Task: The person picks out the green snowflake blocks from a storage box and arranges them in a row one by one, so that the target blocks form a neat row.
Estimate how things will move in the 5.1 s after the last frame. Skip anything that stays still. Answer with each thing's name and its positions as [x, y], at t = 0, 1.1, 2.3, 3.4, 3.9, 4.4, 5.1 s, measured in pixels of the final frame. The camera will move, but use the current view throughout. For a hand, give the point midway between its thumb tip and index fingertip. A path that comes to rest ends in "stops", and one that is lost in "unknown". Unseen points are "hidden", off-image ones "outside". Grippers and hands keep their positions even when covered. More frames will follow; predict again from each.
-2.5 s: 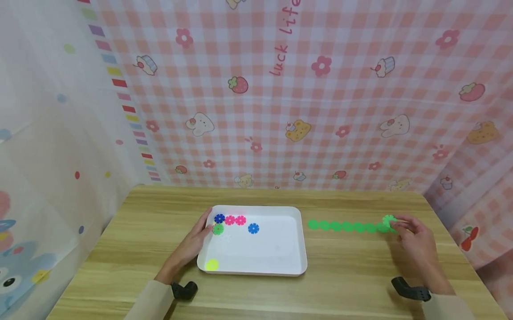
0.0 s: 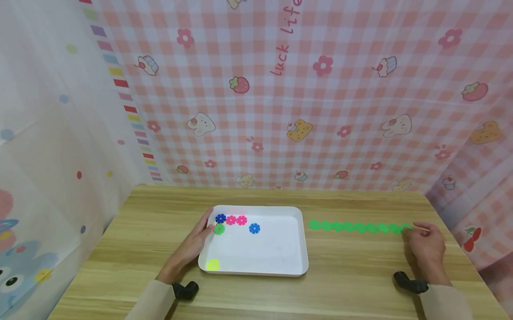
green snowflake block: [220, 229] [220, 229] [220, 229] [216, 236] [218, 237] [221, 236] [235, 230]
right hand: [402, 223] [300, 207] [223, 226] [218, 231] [220, 233] [223, 231] [236, 224]

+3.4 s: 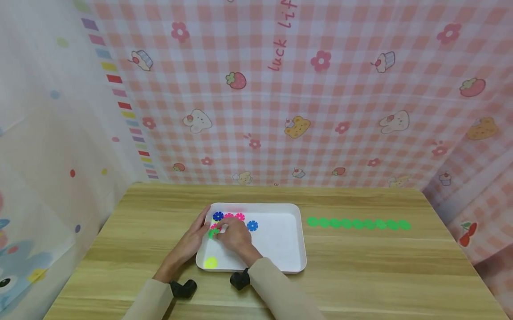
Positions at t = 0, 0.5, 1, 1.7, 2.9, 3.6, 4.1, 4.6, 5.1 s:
green snowflake block: [214, 234] [215, 235] [219, 234] [232, 228] [317, 208] [381, 215] [415, 220] [419, 225] [418, 224]
right hand: [216, 229] [217, 231] [221, 229] [233, 222] [314, 203] [375, 209] [407, 217] [410, 220] [411, 220]

